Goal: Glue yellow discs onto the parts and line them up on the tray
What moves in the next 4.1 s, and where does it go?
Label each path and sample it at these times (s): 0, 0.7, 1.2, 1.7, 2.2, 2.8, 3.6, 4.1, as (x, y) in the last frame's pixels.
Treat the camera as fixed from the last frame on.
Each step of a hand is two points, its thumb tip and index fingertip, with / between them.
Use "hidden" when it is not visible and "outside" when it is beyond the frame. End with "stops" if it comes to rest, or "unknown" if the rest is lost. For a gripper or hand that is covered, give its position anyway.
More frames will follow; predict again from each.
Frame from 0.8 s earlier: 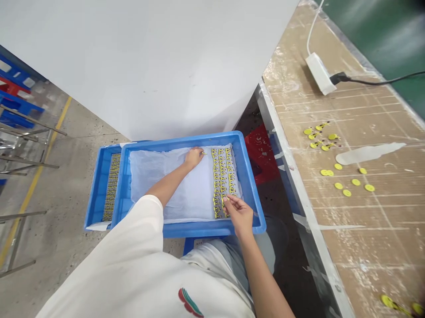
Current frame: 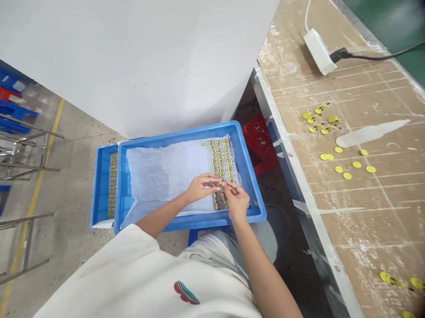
yellow-black figure on disc: (222, 184) (201, 151) (202, 148) stops
bunch of yellow-black figures on discs: (424, 306) (424, 306) (424, 306) (424, 306) (424, 306) outside outside (378, 272)
left hand: (219, 191)/(223, 182) (203, 153)/(204, 150) (201, 150)/(202, 146) (203, 148)/(202, 146) (226, 177)/(227, 173) (418, 309)/outside outside (412, 249)/(411, 265)
right hand: (223, 184)/(225, 182) (227, 195)/(228, 191) (230, 201)/(230, 195) (261, 244)/(263, 233) unknown

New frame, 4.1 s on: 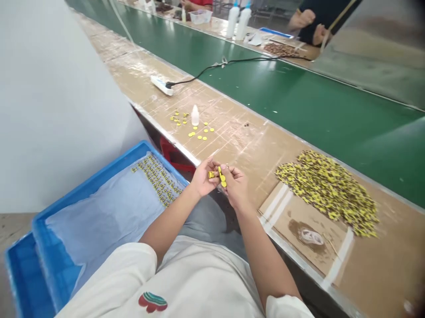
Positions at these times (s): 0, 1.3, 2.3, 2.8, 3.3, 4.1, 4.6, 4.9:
bunch of yellow-black figures on discs: (218, 176) (140, 186) (135, 184) (137, 181) (136, 181) (133, 187) (131, 191) (128, 191)
left hand: (214, 157)/(219, 164) (131, 177)/(135, 180) (131, 185)/(133, 182) (136, 185)/(137, 184) (136, 185)/(135, 183) (134, 176)/(135, 176) (119, 186)/(123, 184) (125, 193)/(127, 188)
right hand: (223, 166)/(223, 174) (135, 183)/(136, 184) (140, 178)/(141, 179) (138, 177)/(139, 178) (138, 182)/(139, 182) (139, 181)/(144, 182) (136, 180)/(139, 180) (130, 189)/(131, 187)

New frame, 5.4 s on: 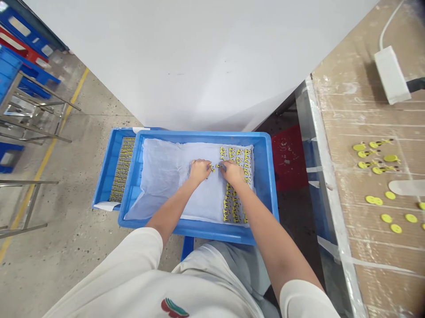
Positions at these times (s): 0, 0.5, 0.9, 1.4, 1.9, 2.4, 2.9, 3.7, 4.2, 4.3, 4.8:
left hand: (209, 168)/(212, 165) (210, 168)/(213, 165) (216, 168)/(216, 165) (219, 164)/(219, 160) (215, 161)/(218, 158) (202, 172)/(204, 166) (201, 177)/(206, 173) (209, 173)/(211, 169) (208, 173)/(214, 169) (207, 169)/(212, 166) (222, 164)/(221, 160)
right hand: (222, 169)/(220, 164) (222, 166)/(221, 163) (225, 165)/(225, 163) (227, 164)/(226, 161) (227, 163)/(223, 162) (215, 170)/(216, 168) (215, 175)/(218, 176) (218, 172)/(219, 173) (218, 175)/(217, 174) (219, 177)/(217, 175) (221, 179)/(220, 179)

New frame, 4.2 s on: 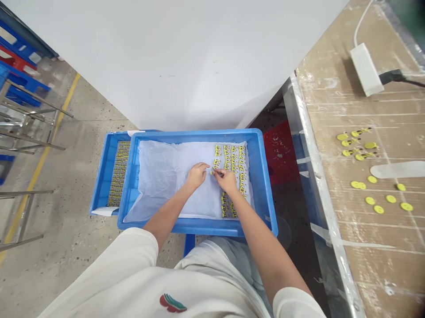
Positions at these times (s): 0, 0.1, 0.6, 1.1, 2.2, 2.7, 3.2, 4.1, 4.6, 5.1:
left hand: (204, 171)/(210, 167) (203, 168)/(208, 164) (217, 162)/(217, 158) (214, 159)/(215, 157) (213, 171)/(215, 166) (214, 169)/(215, 167) (213, 172)/(213, 169) (216, 174)/(215, 169) (247, 211)/(250, 207) (296, 311)/(295, 304)
right hand: (215, 172)/(214, 171) (215, 175)/(214, 172) (218, 176)/(217, 176) (218, 173)/(220, 173) (219, 177)/(218, 175) (217, 176)/(217, 177) (220, 173)/(219, 176) (249, 214)/(246, 211) (257, 274)/(250, 260) outside

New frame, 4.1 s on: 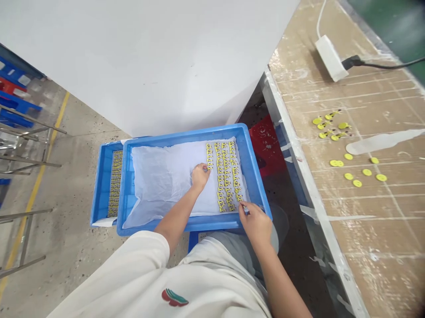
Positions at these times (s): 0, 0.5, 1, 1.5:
left hand: (209, 171)/(208, 167) (240, 202)/(242, 197) (299, 295)/(299, 289) outside/(308, 316)
right hand: (243, 205)/(241, 203) (255, 260)/(247, 249) outside unknown

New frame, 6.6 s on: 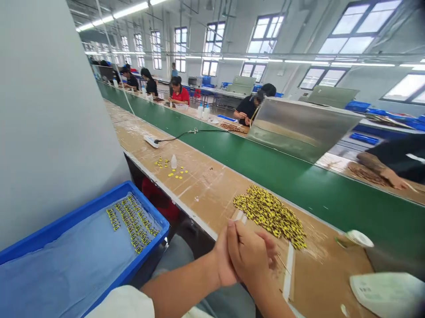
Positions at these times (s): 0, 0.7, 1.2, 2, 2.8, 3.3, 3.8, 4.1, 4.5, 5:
handful of yellow discs: hidden (230, 212) (238, 217) (235, 198) (238, 203) (242, 208) (242, 215) stops
yellow disc: hidden hidden (251, 219) (246, 192) (252, 199) (258, 205) (258, 217) stops
small yellow-black part: hidden hidden hidden hidden (294, 242) (295, 246) (300, 257) (284, 252) (276, 255) (273, 252)
left hand: (240, 220)/(261, 231) (230, 200)/(238, 197) (244, 208)/(250, 207) (244, 192)/(248, 190) (249, 201)/(253, 198) (255, 207)/(259, 204) (255, 217)/(261, 215) (255, 215)/(261, 215) stops
right hand: (233, 228)/(232, 241) (238, 221)/(238, 210) (256, 222)/(254, 216) (279, 234)/(286, 234) (295, 249)/(294, 246) (291, 245)/(301, 247) (299, 257)/(306, 259) (284, 257)/(288, 257) (277, 257)/(280, 255) (274, 257)/(276, 253)

